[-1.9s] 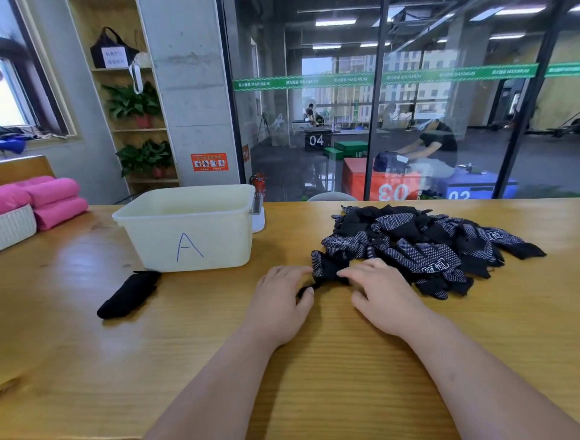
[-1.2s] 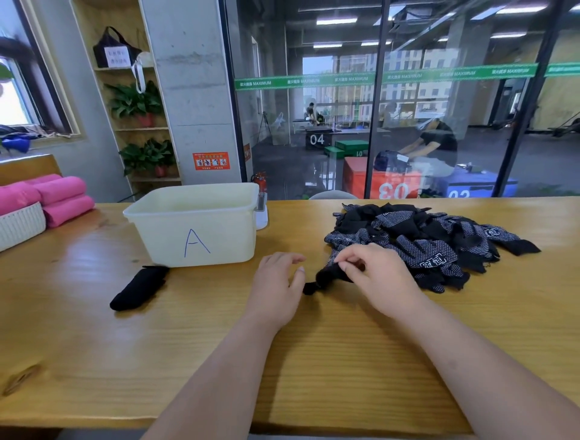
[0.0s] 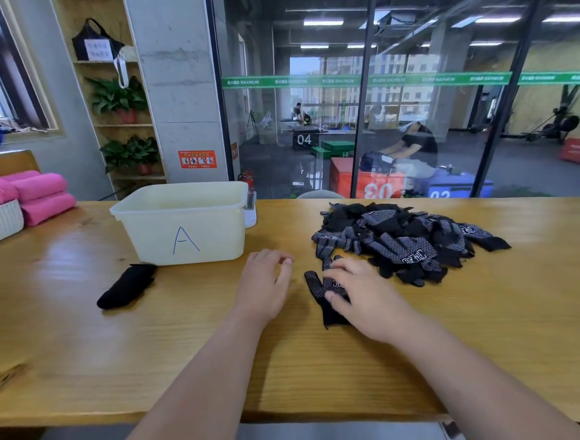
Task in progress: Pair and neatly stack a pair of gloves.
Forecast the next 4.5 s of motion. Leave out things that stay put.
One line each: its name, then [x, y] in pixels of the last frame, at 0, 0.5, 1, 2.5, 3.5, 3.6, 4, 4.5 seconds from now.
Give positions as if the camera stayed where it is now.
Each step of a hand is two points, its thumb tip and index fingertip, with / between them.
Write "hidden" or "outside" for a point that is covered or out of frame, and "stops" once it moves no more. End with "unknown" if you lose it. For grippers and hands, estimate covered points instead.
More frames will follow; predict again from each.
black dotted grip glove: [330, 294] [337, 306] [348, 298] stops
black dotted grip glove: [406, 252] [406, 252] [406, 252] [319, 266] [288, 281] [296, 286] [290, 273] [286, 276]
left hand: [286, 259]/[293, 260] [297, 265]/[299, 267] [302, 271]/[303, 272] [306, 278]/[309, 254] [267, 273]/[283, 261] [293, 282]/[296, 277] [292, 272]/[287, 275] [276, 264]/[280, 262]
right hand: [327, 291]/[323, 275] [311, 283]/[329, 260] [334, 264]/[333, 254] [336, 287]/[328, 285] [345, 275]/[336, 275] stops

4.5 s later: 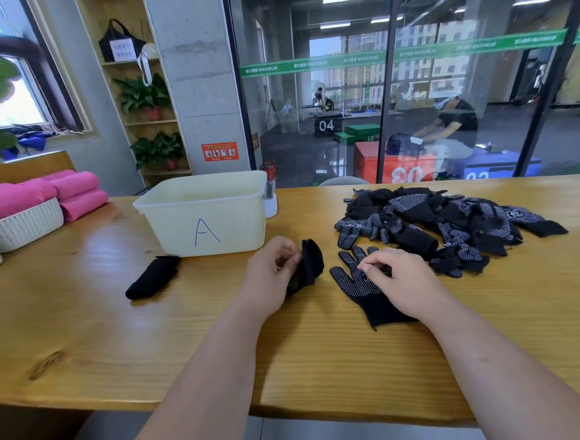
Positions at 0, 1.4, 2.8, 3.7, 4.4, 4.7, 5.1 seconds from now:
black dotted grip glove: [306, 268] [298, 269] [301, 253] [300, 233] stops
black dotted grip glove: hidden hidden [416, 237] [411, 233] [416, 217] [377, 226] [347, 266]
left hand: [296, 255]/[301, 253] [301, 221]/[303, 226] [330, 270]/[318, 258] [325, 256]/[320, 241] [327, 257]/[325, 246] [318, 254]/[322, 234] [332, 271]/[337, 253]
right hand: [365, 264]/[360, 267] [371, 279]/[361, 280] [366, 276]/[362, 277] [412, 250]/[414, 239] [432, 229]/[425, 203] [376, 269]/[343, 251] [368, 278]/[363, 270]

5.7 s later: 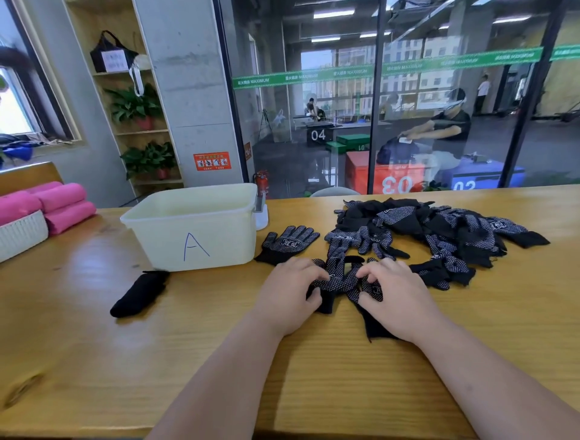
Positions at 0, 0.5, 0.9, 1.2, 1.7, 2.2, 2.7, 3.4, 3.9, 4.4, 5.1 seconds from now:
black dotted grip glove: [370, 308] [373, 322] [370, 350] [374, 361] [367, 366] [367, 366] [367, 366] [367, 366] [367, 366] [349, 354] [370, 355]
black dotted grip glove: [330, 281] [308, 312] [293, 342] [289, 355] [279, 356] [279, 356] [279, 356] [279, 356] [279, 356] [253, 352] [383, 346]
left hand: [318, 287]/[327, 275] [304, 318]/[301, 291] [300, 319]/[292, 278] [327, 305]/[313, 282] [321, 294]/[308, 270] [321, 293]/[299, 268] [317, 309]/[299, 277] [306, 328]/[313, 305] [286, 332]/[292, 321] [267, 336]/[262, 334] [340, 300]/[345, 288]
right hand: [358, 290]/[356, 273] [360, 297]/[359, 286] [353, 313]/[349, 298] [350, 312]/[343, 294] [336, 301]/[350, 272] [328, 291]/[345, 265] [332, 311]/[343, 279] [344, 329]/[336, 317] [350, 327]/[347, 319] [343, 333]/[337, 315] [371, 304]/[367, 317]

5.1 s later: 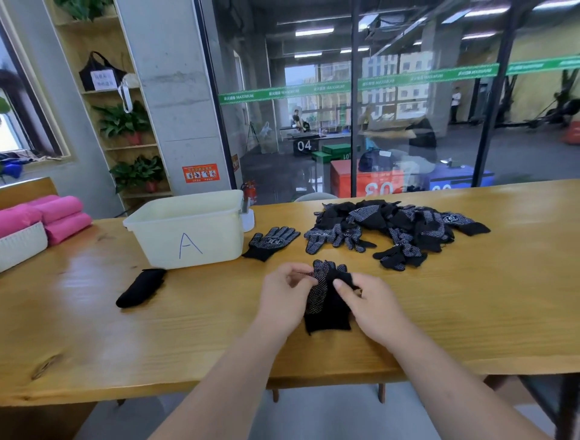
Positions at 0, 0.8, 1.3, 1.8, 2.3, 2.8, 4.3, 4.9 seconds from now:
black dotted grip glove: [324, 304] [308, 306] [308, 306] [308, 306] [308, 306] [308, 306] [316, 304] [314, 300]
black dotted grip glove: [328, 290] [331, 280] [320, 248] [318, 234] [312, 286] [313, 288] [316, 295] [314, 294]
left hand: [311, 278]/[314, 268] [302, 311]/[292, 274] [298, 316]/[288, 276] [305, 320]/[287, 272] [304, 320]/[287, 270] [307, 325]/[287, 267] [303, 308]/[294, 285] [310, 322]/[289, 279]
right hand: [335, 279]/[334, 291] [359, 273]/[354, 259] [335, 217]/[327, 205] [332, 200]/[324, 191] [327, 304]/[321, 297] [329, 308]/[321, 303] [325, 314]/[316, 292] [308, 285]/[314, 266]

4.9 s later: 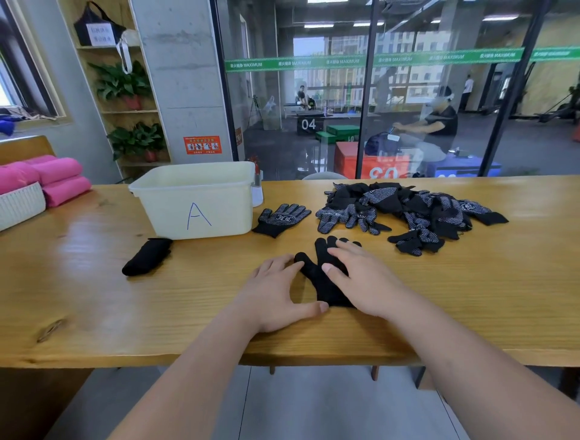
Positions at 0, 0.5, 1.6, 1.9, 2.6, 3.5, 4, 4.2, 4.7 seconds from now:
left hand: [326, 302]/[303, 257] [314, 275]/[296, 243] [317, 281]/[305, 253] [330, 315]/[324, 298] [328, 311]/[324, 290] [319, 295]/[315, 290] [315, 289]/[318, 283] [325, 295]/[320, 282] [319, 283]/[320, 273]
right hand: [325, 265]/[330, 245] [305, 256]/[320, 235] [342, 279]/[341, 249] [344, 307]/[348, 301] [344, 305]/[344, 300] [349, 296]/[345, 286] [348, 290]/[345, 286] [350, 286]/[348, 284] [348, 292]/[343, 271]

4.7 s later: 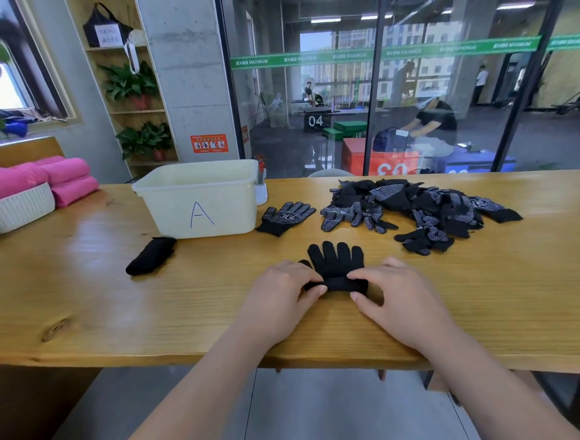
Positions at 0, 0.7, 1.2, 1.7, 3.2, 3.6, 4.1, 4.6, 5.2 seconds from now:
black dotted grip glove: [336, 270] [338, 279] [338, 276] [337, 279] [335, 278] [335, 289] [333, 286] [263, 279] [191, 265]
black dotted grip glove: [336, 268] [338, 276] [338, 274] [337, 277] [335, 277] [335, 287] [333, 284] [263, 277] [191, 263]
left hand: [322, 284]/[324, 273] [319, 276]/[325, 263] [331, 289]/[327, 267] [318, 275]/[318, 261] [330, 283]/[321, 254] [330, 287]/[323, 253] [319, 281]/[315, 255] [220, 282]/[219, 258] [169, 267]/[156, 247]
right hand: [352, 293]/[347, 271] [357, 281]/[353, 262] [354, 290]/[348, 269] [364, 278]/[359, 261] [357, 282]/[341, 272] [343, 292]/[332, 261] [346, 293]/[331, 265] [266, 284]/[262, 256] [192, 270]/[193, 246]

